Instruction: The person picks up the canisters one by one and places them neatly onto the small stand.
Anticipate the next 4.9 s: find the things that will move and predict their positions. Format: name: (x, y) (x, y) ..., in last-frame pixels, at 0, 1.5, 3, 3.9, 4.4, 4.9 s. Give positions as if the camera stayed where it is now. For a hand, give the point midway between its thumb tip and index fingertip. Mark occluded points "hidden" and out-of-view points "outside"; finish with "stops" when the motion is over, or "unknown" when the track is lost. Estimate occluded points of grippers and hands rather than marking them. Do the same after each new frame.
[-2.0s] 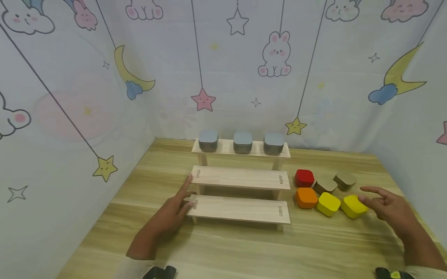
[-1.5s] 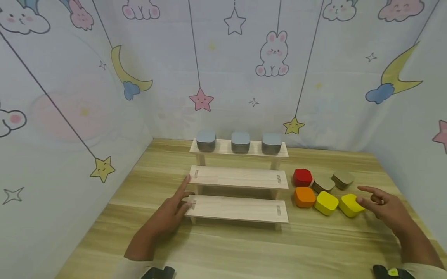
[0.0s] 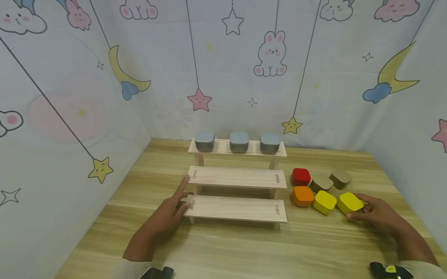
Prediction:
yellow square canister: (350, 204) (355, 195) (303, 177) (253, 166) (223, 169) (210, 170)
right hand: (343, 202) (345, 194) (293, 179) (245, 174) (216, 174) (204, 174)

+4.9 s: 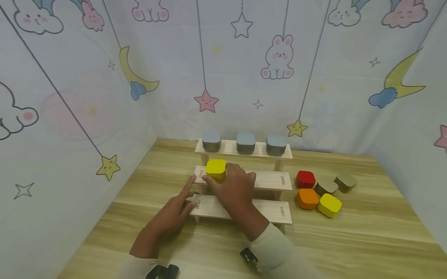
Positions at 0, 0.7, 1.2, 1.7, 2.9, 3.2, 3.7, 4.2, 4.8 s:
right hand: (210, 174) (204, 174) (204, 176) (204, 177) (241, 196) (260, 186) (287, 188) (307, 186) (320, 188)

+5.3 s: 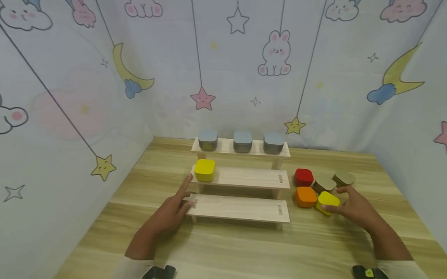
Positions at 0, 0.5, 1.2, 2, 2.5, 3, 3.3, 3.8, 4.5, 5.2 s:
yellow square canister: (328, 203) (328, 203) (328, 204) (337, 196) (336, 191) (329, 180) (319, 175) (295, 171) (264, 170) (244, 171)
right hand: (324, 195) (321, 203) (320, 205) (329, 199) (327, 191) (320, 183) (309, 178) (287, 175) (258, 175) (241, 175)

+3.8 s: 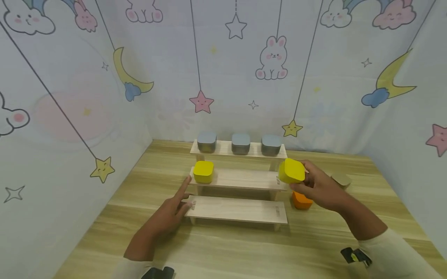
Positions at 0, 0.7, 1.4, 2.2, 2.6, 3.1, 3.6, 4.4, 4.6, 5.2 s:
yellow square canister: (292, 171) (262, 171) (242, 172) stops
right hand: (284, 176) (256, 176) (239, 176) (236, 176) (236, 177) (236, 177) (240, 176) (262, 182) (268, 185) (286, 192)

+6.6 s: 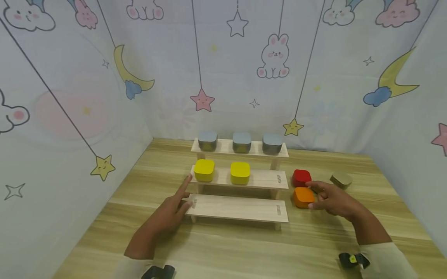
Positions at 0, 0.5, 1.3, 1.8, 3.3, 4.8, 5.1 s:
orange square canister: (304, 197) (304, 197) (306, 197) (305, 198) (308, 178) (281, 175) (277, 175)
right hand: (302, 193) (301, 194) (299, 196) (298, 196) (302, 178) (276, 175) (271, 175)

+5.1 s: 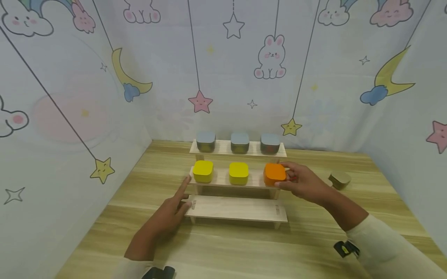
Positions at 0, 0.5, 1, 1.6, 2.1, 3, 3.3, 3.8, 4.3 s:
right hand: (269, 175) (267, 173) (267, 174) (267, 175) (273, 177) (274, 177) (281, 178) (299, 175) (311, 171)

